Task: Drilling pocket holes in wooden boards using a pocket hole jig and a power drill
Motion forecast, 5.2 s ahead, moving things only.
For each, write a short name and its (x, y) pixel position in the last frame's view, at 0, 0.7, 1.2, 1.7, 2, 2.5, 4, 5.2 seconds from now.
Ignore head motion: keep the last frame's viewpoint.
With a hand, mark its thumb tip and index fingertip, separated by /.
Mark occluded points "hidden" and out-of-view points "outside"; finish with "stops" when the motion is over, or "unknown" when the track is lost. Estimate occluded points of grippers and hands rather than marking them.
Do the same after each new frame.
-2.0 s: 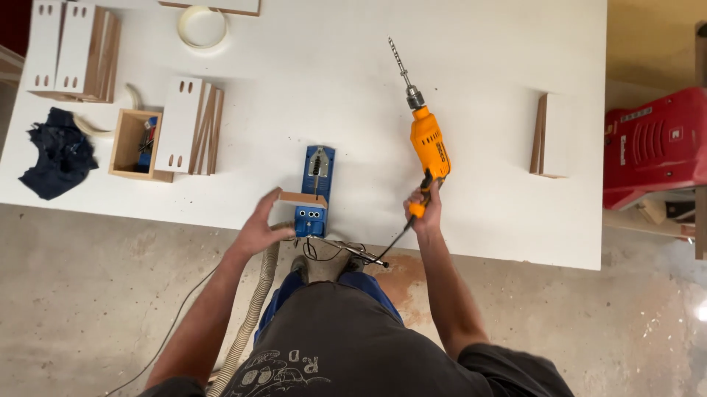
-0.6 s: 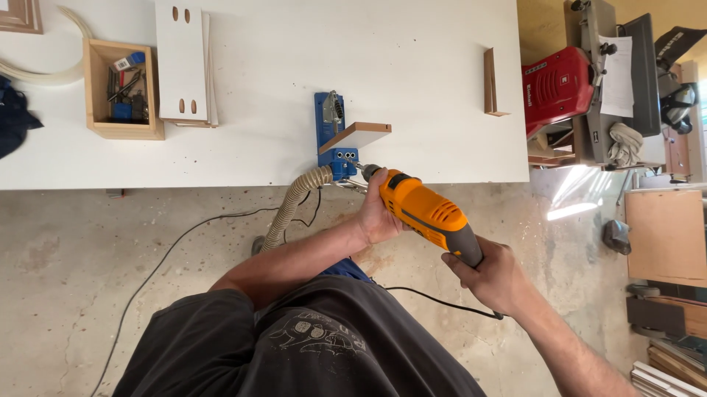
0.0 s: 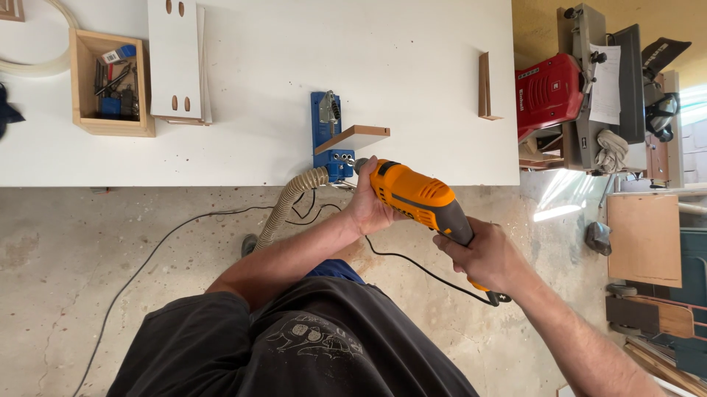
orange corded power drill: (412, 194) (406, 181) (396, 172) (392, 170) (388, 172) (399, 180) (437, 186) (410, 177)
left hand: (375, 156)/(408, 173) (344, 184)/(333, 140) stops
right hand: (437, 245)/(451, 256) (432, 233)/(449, 243) (425, 221)/(437, 231) (424, 220)/(437, 226) (420, 218)/(432, 223) (435, 216)/(445, 219) (473, 229)/(487, 238) (445, 226)/(456, 227)

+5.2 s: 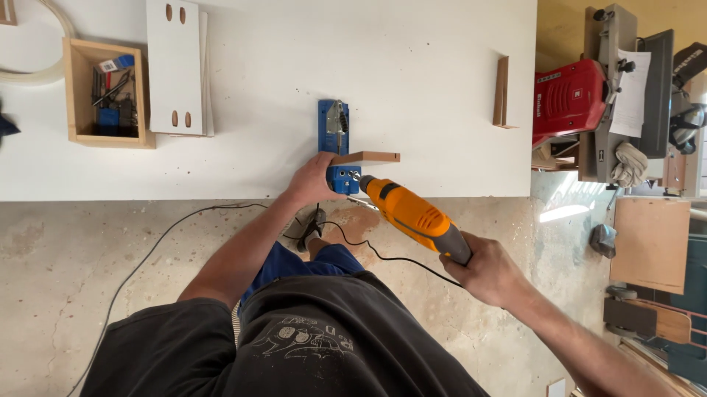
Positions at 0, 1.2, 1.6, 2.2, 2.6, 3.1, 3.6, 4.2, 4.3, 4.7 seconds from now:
orange corded power drill: (411, 213) (410, 205) (489, 240) (465, 163) (435, 124) (431, 117) (426, 120) stops
white laminated wooden board: (363, 159) (363, 159) (363, 159) (363, 159) (363, 159) (363, 159) (363, 159) (367, 150) (371, 143) (336, 134)
left hand: (348, 198)/(336, 154) (347, 203)/(335, 156) (345, 202)/(335, 160) (348, 202)/(330, 159) (336, 197)/(319, 169) (341, 134)/(346, 106) (339, 121)/(333, 110) (413, 155)/(393, 129) (364, 161)/(365, 141) (337, 164)/(332, 148)
right hand: (445, 264)/(456, 264) (453, 254)/(459, 255) (540, 299)/(547, 302) (480, 198)/(469, 190) (452, 153)/(443, 145) (451, 144)/(431, 148) (376, 177)/(375, 151) (380, 158)/(376, 142) (382, 156)/(381, 140) (398, 150)/(444, 126)

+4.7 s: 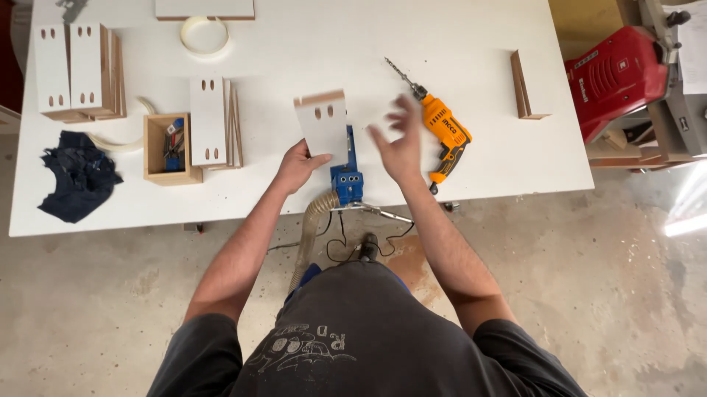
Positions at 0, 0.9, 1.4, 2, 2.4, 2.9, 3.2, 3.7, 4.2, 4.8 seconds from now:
white laminated wooden board: (324, 130) (351, 157) (347, 159) stops
metal toggle clamp lever of the blue jig: (343, 121) (343, 121) (343, 121) (343, 121) (343, 121) (343, 121) (343, 121) (341, 135) stops
left hand: (330, 157)/(325, 144) (344, 171)/(337, 163) (352, 191)/(336, 161) (350, 184)/(335, 157) (352, 181)/(336, 156) (357, 201)/(339, 158) (355, 198)/(336, 157) (349, 203)/(335, 157) (353, 195)/(317, 178) (420, 191)/(404, 190)
right hand: (368, 126)/(403, 94) (351, 167)/(357, 162) (352, 179)/(353, 167) (351, 180)/(353, 167) (351, 181)/(354, 168) (351, 180)/(356, 173) (352, 114)/(355, 102) (339, 145)/(334, 144) (449, 148)/(471, 150) (470, 134)/(451, 151)

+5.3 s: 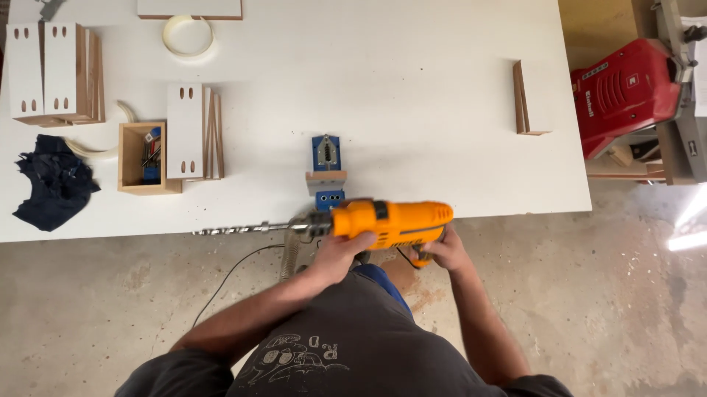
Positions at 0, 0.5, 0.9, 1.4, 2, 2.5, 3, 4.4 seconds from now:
orange corded power drill: (389, 223) (383, 285) (360, 260) (345, 244) (313, 232) (332, 227) (338, 225) (339, 225)
left hand: (378, 236)/(371, 209) (347, 247)/(381, 252) (337, 220)/(371, 231) (326, 211)/(365, 214) (321, 228)/(297, 195) (332, 221)/(322, 184) stops
right hand: (416, 251)/(412, 236) (406, 345)/(403, 355) (358, 325)/(369, 345) (337, 303)/(351, 322) (337, 287)/(353, 302) (358, 278)/(371, 287) (362, 278)/(378, 281) (377, 272)/(395, 275)

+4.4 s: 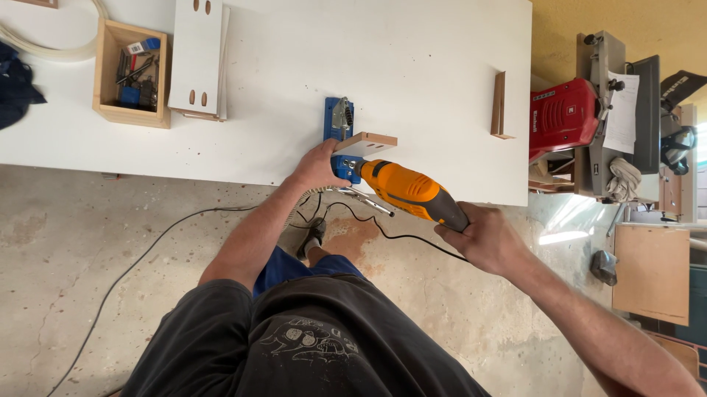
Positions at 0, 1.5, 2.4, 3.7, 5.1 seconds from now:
orange corded power drill: (404, 187) (430, 191) (408, 192) (445, 201) (430, 112)
left hand: (351, 187)/(339, 150) (351, 187)/(340, 150) (351, 184)/(342, 148) (352, 190)/(340, 150) (351, 158)/(325, 143)
right hand: (443, 234)/(460, 236) (466, 236)/(479, 244) (444, 241)/(457, 240) (491, 252)/(501, 245) (445, 139)/(436, 133)

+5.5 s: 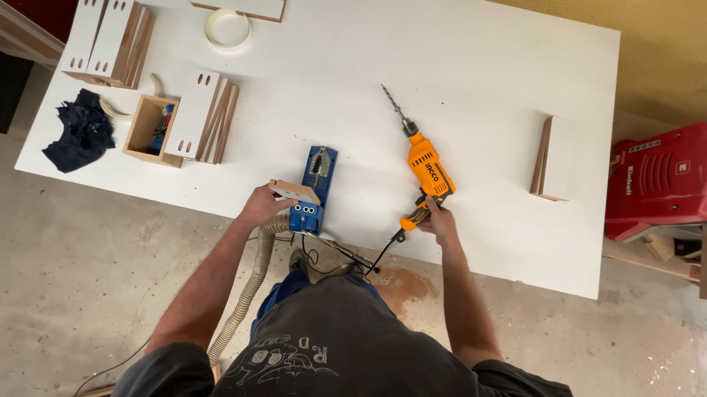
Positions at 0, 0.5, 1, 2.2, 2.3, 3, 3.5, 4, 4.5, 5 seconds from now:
white laminated wooden board: (295, 193) (290, 192) (259, 148) (183, 110) stops
white laminated wooden board: (560, 158) (560, 158) (560, 158) (566, 152) (568, 149) (454, 147) (303, 174) (304, 194) stops
left hand: (296, 203)/(290, 192) (291, 201)/(290, 188) (259, 159)/(257, 147) (289, 189)/(283, 191) (289, 197)/(286, 201) (312, 175)/(310, 168) (288, 189)/(294, 180) (278, 201)/(289, 193) (271, 218)/(287, 193) (285, 231)/(285, 193)
right hand: (426, 195)/(426, 209) (300, 171)/(309, 148) (318, 138)/(333, 121) (535, 181)/(568, 183) (538, 171)/(574, 180) (448, 168)/(433, 170) (303, 191)/(310, 185) (309, 206)/(315, 201) stops

